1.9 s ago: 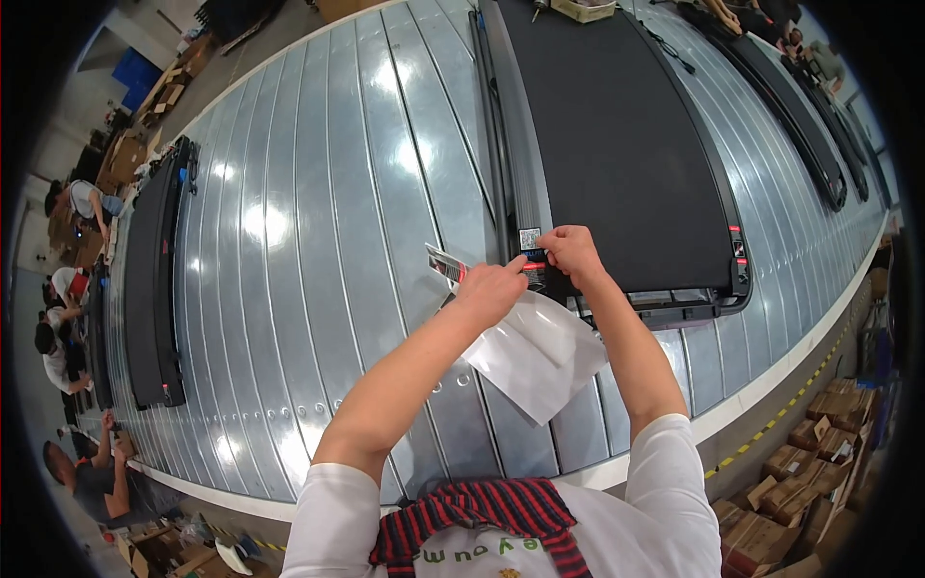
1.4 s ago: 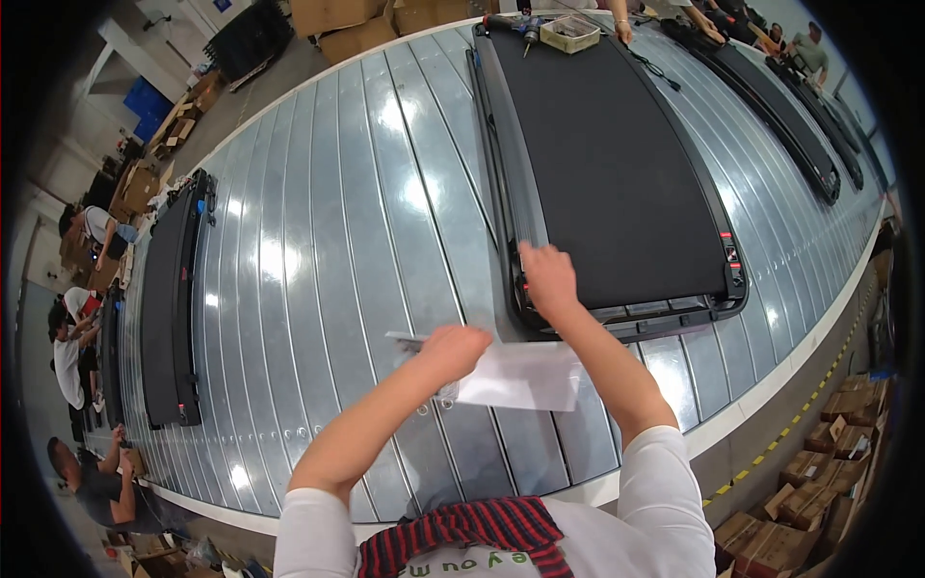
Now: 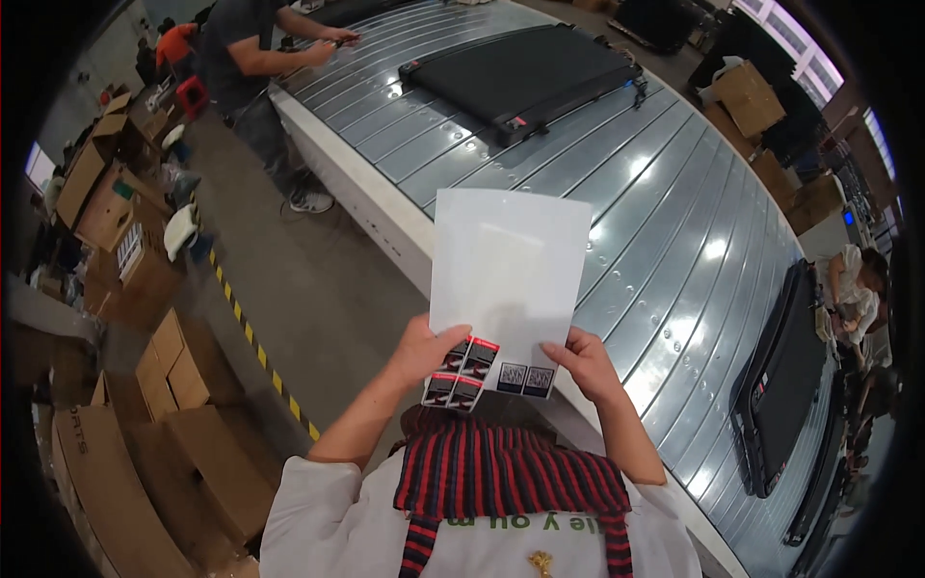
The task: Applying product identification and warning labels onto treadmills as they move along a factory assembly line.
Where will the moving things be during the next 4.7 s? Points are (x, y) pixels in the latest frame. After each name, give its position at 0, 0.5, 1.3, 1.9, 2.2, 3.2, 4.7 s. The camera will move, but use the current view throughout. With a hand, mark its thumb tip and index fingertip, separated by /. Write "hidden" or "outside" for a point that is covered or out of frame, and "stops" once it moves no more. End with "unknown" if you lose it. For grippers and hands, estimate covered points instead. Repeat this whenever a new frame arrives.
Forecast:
white label backing sheets: (503, 293) (431, 200) (455, 100) (445, 80) (439, 79) (473, 88) (436, 167)
red and black warning label: (455, 354) (413, 245) hidden hidden hidden hidden (538, 119)
left hand: (467, 329)/(469, 323) (420, 237)/(427, 238) (437, 116)/(444, 126) (445, 102)/(450, 113) (441, 105)/(441, 118) (461, 107)/(471, 114) (440, 148)/(443, 149)
right hand: (548, 348)/(541, 333) (457, 256)/(455, 241) (441, 147)/(444, 142) (444, 116)/(449, 110) (433, 115)/(439, 114) (460, 105)/(462, 98) (550, 160)/(550, 165)

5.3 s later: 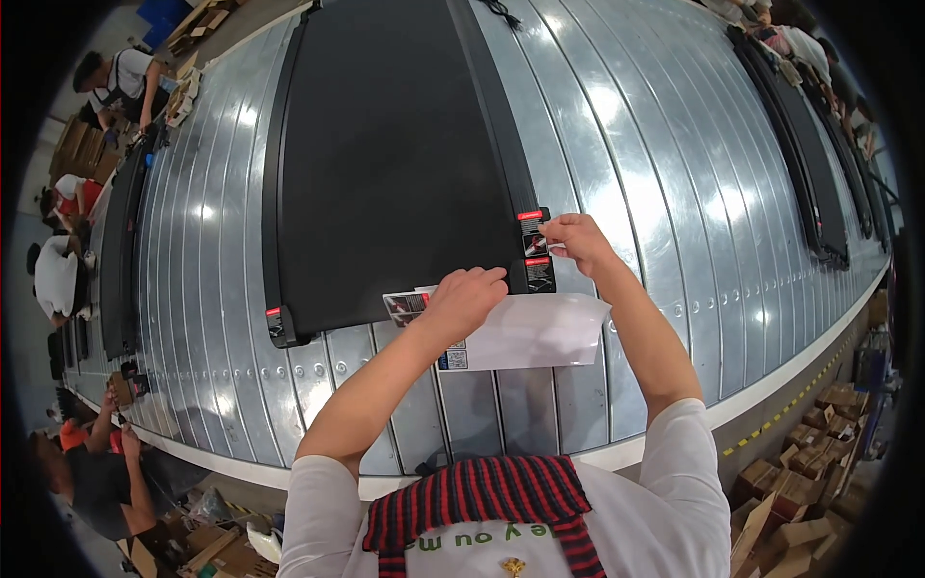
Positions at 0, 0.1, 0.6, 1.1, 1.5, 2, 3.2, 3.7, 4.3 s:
white label backing sheets: (506, 331) (505, 329) (509, 329) (505, 323) (505, 331) (508, 332) (133, 411) (129, 412) (155, 414)
left hand: (486, 304)/(490, 297) (487, 299)/(491, 294) (489, 295)/(494, 291) (489, 286)/(497, 284) (492, 286)/(491, 285) (492, 293)/(488, 285) (196, 469)/(191, 422) (187, 476)/(187, 436) (206, 474)/(204, 431)
right hand: (540, 228)/(543, 232) (540, 229)/(542, 232) (541, 228)/(542, 232) (540, 226)/(542, 229) (523, 233)/(536, 227) (521, 213)/(549, 203) (222, 487)/(206, 480) (196, 487)/(197, 473) (217, 469)/(215, 458)

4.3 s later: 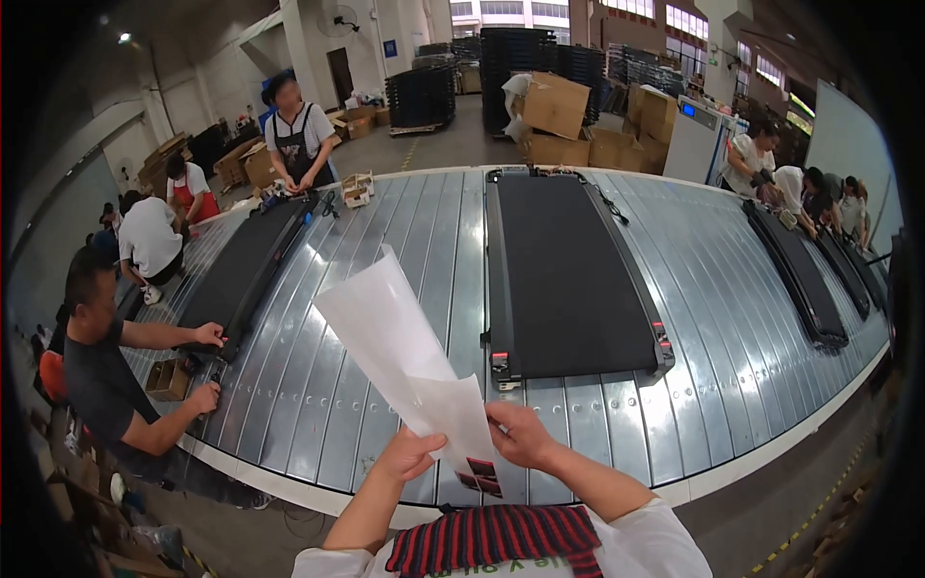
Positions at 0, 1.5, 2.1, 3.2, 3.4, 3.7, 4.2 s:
white label backing sheets: (412, 368) (465, 374) (482, 376) (476, 459) (480, 447) (486, 412) (487, 406)
blue and white QR label: hidden (452, 414) hidden (506, 348) stops
left hand: (443, 439)/(451, 405) (467, 406)/(478, 406) (450, 411)/(452, 411) (449, 435)/(453, 434) (454, 420)/(458, 418) (466, 393)/(473, 390) (469, 386)/(476, 385)
right hand: (480, 425)/(478, 417) (467, 428)/(465, 419) (463, 435)/(461, 429) (516, 348)/(518, 351) stops

